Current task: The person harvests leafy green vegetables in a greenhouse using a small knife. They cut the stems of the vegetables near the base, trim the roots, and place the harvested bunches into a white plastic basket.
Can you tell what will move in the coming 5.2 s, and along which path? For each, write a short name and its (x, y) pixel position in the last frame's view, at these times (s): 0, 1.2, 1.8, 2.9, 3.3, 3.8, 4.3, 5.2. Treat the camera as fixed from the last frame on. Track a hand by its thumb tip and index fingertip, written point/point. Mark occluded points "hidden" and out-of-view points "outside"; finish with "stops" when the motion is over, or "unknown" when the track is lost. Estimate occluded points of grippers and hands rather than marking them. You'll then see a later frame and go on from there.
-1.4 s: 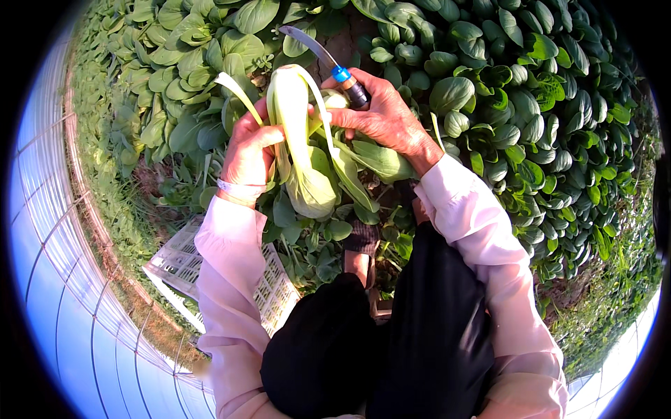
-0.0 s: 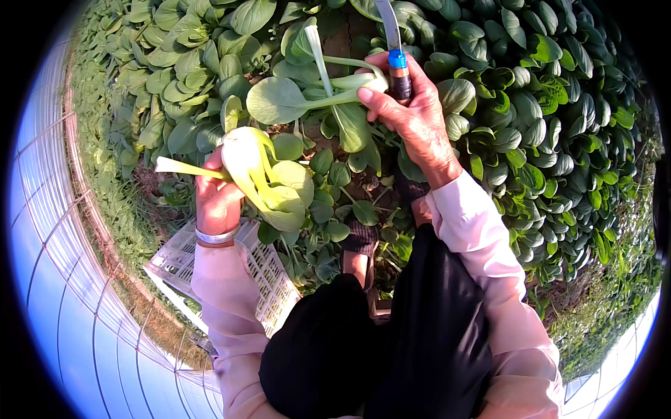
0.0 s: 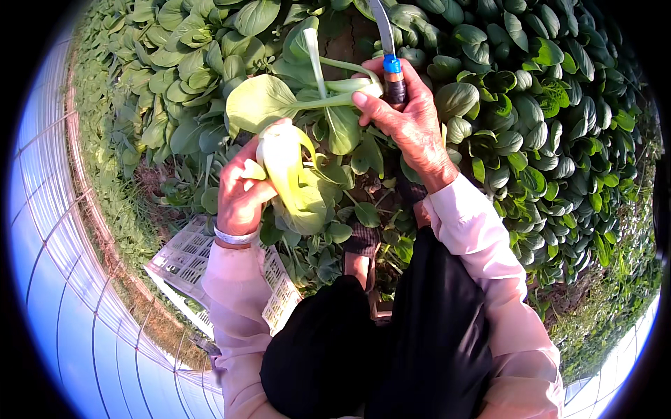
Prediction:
curved knife with blue collar: (390, 54) (372, 68) (365, 81) (342, 84) (329, 97) (305, 99) (270, 113) (297, 114)
bunch of large pale bok choy: (290, 176) (317, 155) (342, 163) (313, 171) (319, 169) (228, 136) (226, 147) (218, 158)
left hand: (267, 184)/(265, 137) (310, 147)/(291, 118) (292, 121)/(309, 121) (322, 162)/(329, 137) (334, 156)/(325, 129) (241, 123)/(242, 113) (230, 147)/(231, 135) (221, 153)/(228, 139)
right hand: (354, 100)/(364, 73) (353, 110)/(355, 91) (354, 128)/(352, 96) (344, 103)/(339, 110) (324, 120)/(326, 116) (303, 115)/(315, 111) (270, 124)/(284, 119) (299, 128)/(309, 133)

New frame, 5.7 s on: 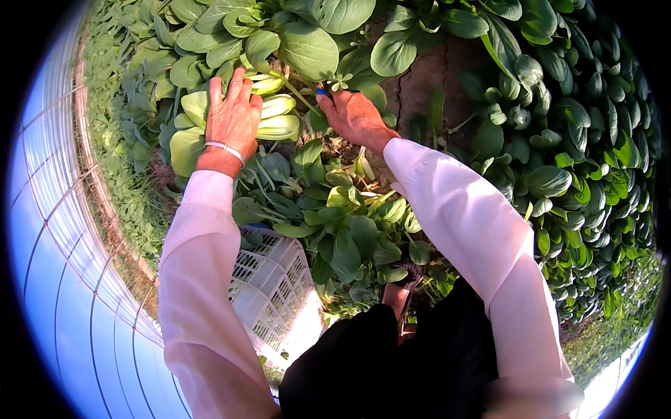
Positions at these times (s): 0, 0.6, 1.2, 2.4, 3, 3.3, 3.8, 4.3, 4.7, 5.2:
curved knife with blue collar: (320, 92) (311, 95) (163, 117) outside outside (208, 412) (269, 350) (262, 324) (253, 328) (243, 344)
bunch of large pale bok choy: (239, 120) (248, 129) (185, 315) outside outside outside (256, 389) (274, 353) (275, 339) (274, 333)
left hand: (244, 121)/(251, 101) (248, 139)/(251, 122) (211, 242)/(204, 204) (250, 413)/(224, 404) outside/(241, 417) (243, 407)/(231, 400) (266, 389)/(255, 392) (282, 352)/(283, 346) (292, 333)/(293, 331) (291, 318)/(285, 310)
right hand: (320, 98)/(334, 105) (308, 96)/(322, 100) (188, 208)/(179, 147) outside outside (219, 416)/(224, 403) (271, 353)/(268, 344) (262, 328)/(269, 317) (253, 329)/(261, 323) (173, 359)/(186, 358)

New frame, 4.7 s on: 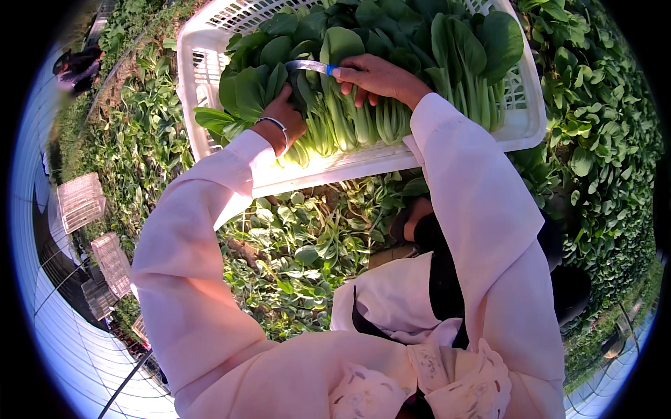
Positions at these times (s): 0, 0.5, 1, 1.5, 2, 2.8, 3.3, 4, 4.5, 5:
curved knife with blue collar: (325, 69) (526, 146) (628, 247) (599, 273) (545, 232) (510, 208) (508, 219) (503, 217) (514, 197) (505, 199)
bunch of large pale bok choy: (257, 110) (265, 102) (307, 104) (322, 171) hidden hidden hidden hidden hidden hidden
bunch of small bok choy: hidden hidden hidden hidden hidden (512, 175) (516, 179) (500, 179) (505, 160) (508, 161)
left hand: (287, 133)/(287, 132) (301, 119)/(306, 105) (281, 132)/(298, 117) (432, 72)/(432, 71) (539, 200)/(538, 198) (503, 190)/(508, 183) (511, 188)/(513, 178) (491, 194)/(497, 185) (500, 168)/(505, 153) (505, 172)/(509, 161)
right hand: (333, 71)/(342, 84) (569, 2)/(548, 19) (625, 254)/(615, 244) (596, 285)/(586, 281) (546, 238)/(533, 239) (513, 213)/(504, 215) (512, 224)/(500, 226) (505, 222)/(495, 227) (515, 202)/(505, 205) (507, 204)/(497, 207)

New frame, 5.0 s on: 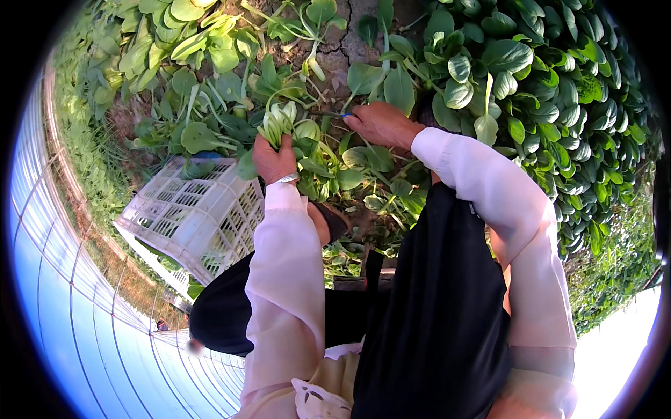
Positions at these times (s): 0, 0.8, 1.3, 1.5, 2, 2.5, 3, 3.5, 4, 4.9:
curved knife with blue collar: (343, 115) (331, 119) (321, 102) (315, 90) (279, 33) (130, 305) hidden hidden (137, 392) (154, 354)
bunch of small bok choy: (276, 128) (300, 141) (298, 145) (284, 147) (230, 143) (122, 292) outside (165, 367) (158, 358) (188, 337)
left hand: (291, 132)/(278, 123) (300, 157)/(287, 140) (303, 158)/(293, 145) (291, 158)/(280, 146) (249, 155)/(229, 132) (162, 221)/(114, 219) (149, 369)/(116, 350) (144, 352)/(117, 327) (150, 359)/(134, 348) (179, 341)/(167, 324)
right hand: (346, 120)/(359, 124) (334, 122)/(356, 137) (330, 125)/(351, 136) (348, 132)/(369, 140) (280, 106)/(293, 87) (186, 319)/(172, 308) outside outside (173, 387)/(175, 372) (174, 360)/(170, 348)

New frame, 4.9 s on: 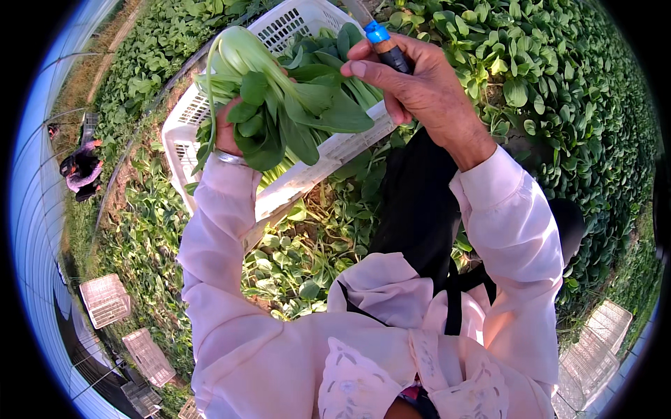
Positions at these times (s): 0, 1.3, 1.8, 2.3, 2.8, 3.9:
curved knife with blue collar: (373, 28) (527, 102) (537, 119) (529, 112) (519, 108) (614, 242)
bunch of small bok choy: (270, 100) (217, 180) (224, 184) (223, 179) (211, 193) (223, 160)
left hand: (246, 83)/(267, 61) (214, 204)/(218, 192) (235, 206)/(239, 196) (221, 212)/(218, 192) (225, 205)/(210, 217) (242, 148)/(220, 145)
right hand: (356, 66)/(355, 62) (522, 116)/(524, 120) (530, 132)/(532, 136) (517, 123)/(518, 126) (514, 122)/(516, 124) (609, 243)/(599, 241)

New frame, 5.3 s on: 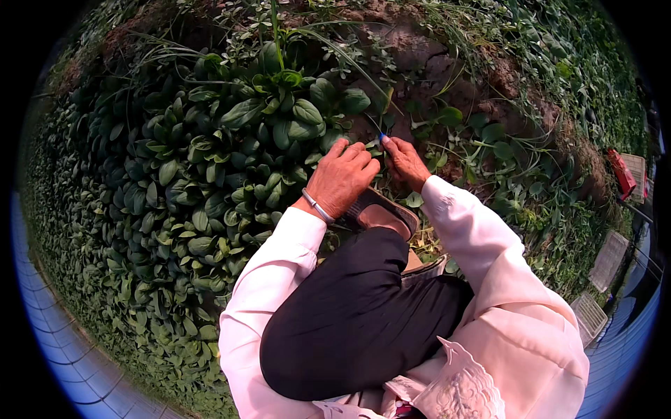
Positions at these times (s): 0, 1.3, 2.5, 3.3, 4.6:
curved knife with blue collar: (380, 134) (376, 97) (322, 103) (304, 109) (468, 48)
bunch of dark leafy bok choy: (341, 141) (354, 146) (262, 103) (248, 107) (374, 61)
left hand: (361, 175)/(370, 165) (349, 136)/(348, 134) (261, 115)/(263, 95) (256, 112)/(237, 105) (348, 97)/(346, 65)
right hand: (385, 137)/(381, 152) (380, 110)/(371, 120) (323, 107)/(325, 114) (304, 111)/(307, 118) (456, 74)/(442, 68)

